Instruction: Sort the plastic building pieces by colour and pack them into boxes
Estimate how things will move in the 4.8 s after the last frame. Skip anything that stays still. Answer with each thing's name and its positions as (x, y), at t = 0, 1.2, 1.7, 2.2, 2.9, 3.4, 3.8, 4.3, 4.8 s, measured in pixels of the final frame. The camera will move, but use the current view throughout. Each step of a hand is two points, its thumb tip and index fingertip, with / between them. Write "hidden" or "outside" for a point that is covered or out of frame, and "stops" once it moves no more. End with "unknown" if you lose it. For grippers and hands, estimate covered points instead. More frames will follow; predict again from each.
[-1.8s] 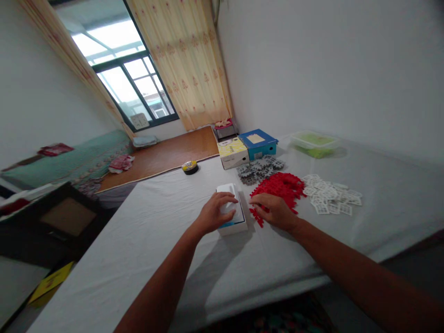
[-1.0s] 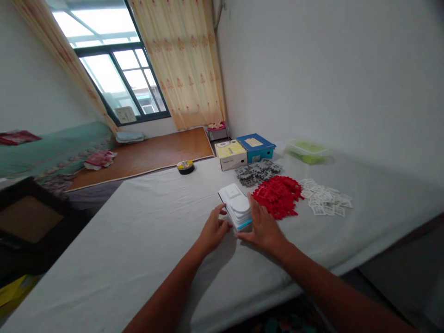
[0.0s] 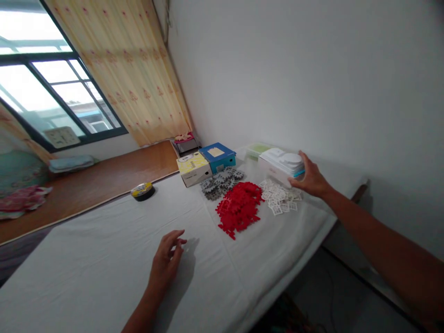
small white box filled with white pieces: (281, 166) (290, 168) stops
round black tin base: (144, 194) (144, 194) (146, 196) (160, 209) (197, 266) (191, 273) (192, 259) (192, 258) (193, 251)
round yellow tin lid: (142, 189) (142, 189) (144, 190) (158, 203) (198, 256) (193, 258) (191, 211) (193, 218) (193, 218)
left hand: (182, 243)/(184, 233) (145, 214)/(133, 206) (153, 196)/(140, 190) (167, 216)/(158, 197) (207, 281)/(188, 231) (204, 287)/(185, 230) (200, 285)/(182, 231) (200, 284)/(188, 235) (196, 269)/(188, 234)
right hand: (288, 179)/(299, 152) (206, 260)/(187, 268) unknown

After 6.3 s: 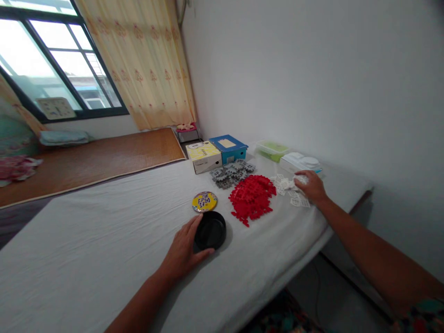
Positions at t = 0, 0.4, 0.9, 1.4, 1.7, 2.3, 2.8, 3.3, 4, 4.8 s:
handful of white plastic pieces: (300, 180) (268, 180) (211, 231) (211, 229) (211, 229) (211, 229) (211, 229) (211, 229) hidden hidden
handful of white plastic pieces: hidden hidden (290, 193) (290, 193) (290, 193) (290, 189) (296, 189) (273, 172) (210, 230) (214, 226)
right hand: (296, 179)/(296, 174) (258, 182)/(258, 176) (201, 235)/(198, 231) (272, 185)/(269, 179) (290, 203)/(291, 181) (287, 193)/(284, 189) (291, 188)/(289, 185) (266, 173)/(269, 176) (204, 215)/(203, 214) (293, 201)/(298, 184)

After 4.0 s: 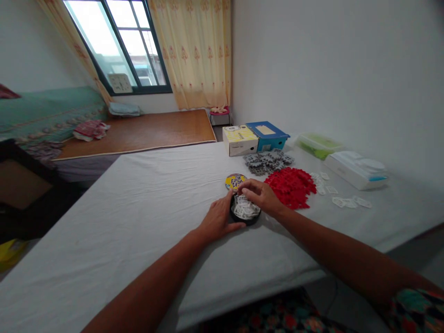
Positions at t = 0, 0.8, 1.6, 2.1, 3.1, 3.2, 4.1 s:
handful of white plastic pieces: (336, 193) (336, 193) (337, 193) (334, 195) (347, 183) (339, 176) (245, 203)
right hand: (242, 191)/(239, 190) (332, 203)/(343, 187) (328, 197)/(320, 188) (326, 197)/(323, 189) (339, 183)/(336, 177) (331, 175)/(330, 170) (243, 206)/(233, 186)

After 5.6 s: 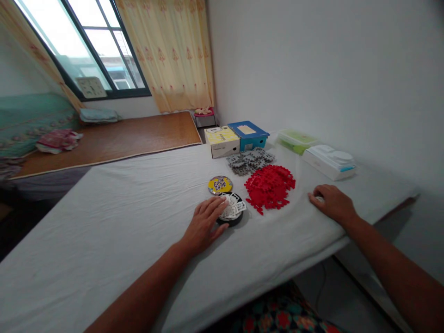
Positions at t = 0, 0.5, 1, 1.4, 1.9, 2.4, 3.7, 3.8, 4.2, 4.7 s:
round black tin base: (231, 212) (231, 212) (231, 212) (231, 212) (231, 212) (231, 212) (214, 202) (235, 194) (304, 166) (323, 172)
round yellow tin lid: (221, 185) (221, 185) (221, 185) (221, 185) (221, 185) (219, 186) (214, 196) (235, 188) (307, 159) (314, 163)
left hand: (226, 224)/(228, 202) (233, 225)/(237, 214) (233, 225)/(235, 205) (224, 220)/(220, 195) (227, 222)/(234, 217) (227, 227)/(224, 203) (213, 212)/(204, 188) (213, 211)/(205, 189) (210, 209)/(209, 194) (214, 202)/(217, 191)
right hand: (310, 195)/(317, 198) (309, 197)/(318, 201) (272, 191)/(282, 199) (224, 189)/(227, 194) (240, 208)/(239, 208) (217, 194)/(213, 181) (213, 216)/(205, 191) unknown

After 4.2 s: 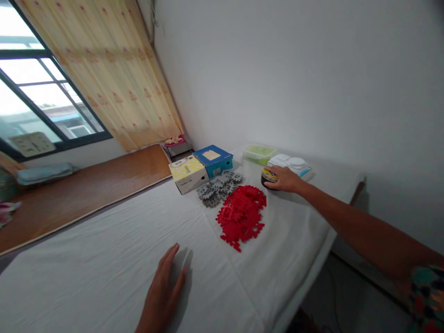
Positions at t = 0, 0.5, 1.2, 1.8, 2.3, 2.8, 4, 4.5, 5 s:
round black tin base: (270, 181) (289, 184) stops
round yellow tin lid: (271, 174) (279, 175) (289, 177) stops
white and yellow cardboard box: (190, 178) (190, 178) (192, 176) (177, 191) (171, 223) (171, 240) stops
yellow cardboard box lid: (187, 167) (187, 167) (187, 167) (167, 184) (140, 211) (97, 256) (98, 266) stops
large bunch of red plastic pieces: (241, 215) (241, 215) (241, 215) (241, 215) (241, 215) (241, 215) (246, 214) (249, 217) (241, 202)
left hand: (182, 268)/(179, 247) (187, 255)/(188, 239) (190, 191)/(185, 174) (160, 208)/(157, 187) (137, 247)/(113, 228) (94, 291)/(85, 297) (250, 236)/(233, 204) (248, 233)/(237, 204) (244, 218)/(231, 193)
right hand: (265, 183)/(263, 168) (265, 183)/(264, 170) (255, 178)/(248, 173) (256, 179)/(250, 178) (257, 182)/(251, 182) (253, 184)/(250, 182) (256, 223)/(238, 198) (252, 221)/(241, 202) (248, 213)/(237, 190)

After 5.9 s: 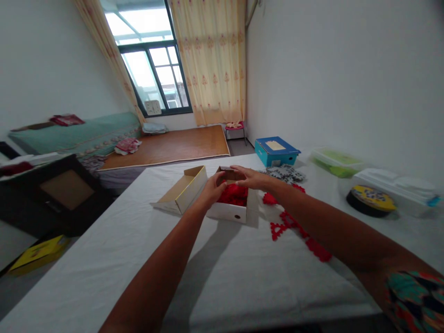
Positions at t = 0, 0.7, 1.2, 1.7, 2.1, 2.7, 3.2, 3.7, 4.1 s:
white and yellow cardboard box: (229, 200) (229, 200) (239, 198) stops
handful of red plastic pieces: (290, 219) (290, 219) (281, 203) (275, 190) (215, 165) hidden hidden hidden hidden
handful of red plastic pieces: (272, 198) (272, 198) (272, 198) (272, 198) (272, 198) (273, 197) (277, 208) (272, 212) (274, 207)
left hand: (228, 183)/(227, 173) (210, 194)/(213, 188) (215, 197)/(221, 195) stops
right hand: (235, 184)/(229, 167) (289, 208)/(286, 195) (283, 221)/(275, 205) (289, 206)/(283, 194) (239, 188)/(234, 175) (270, 206)/(264, 202) (281, 202)/(283, 200) (275, 233)/(264, 205) (277, 223)/(267, 206)

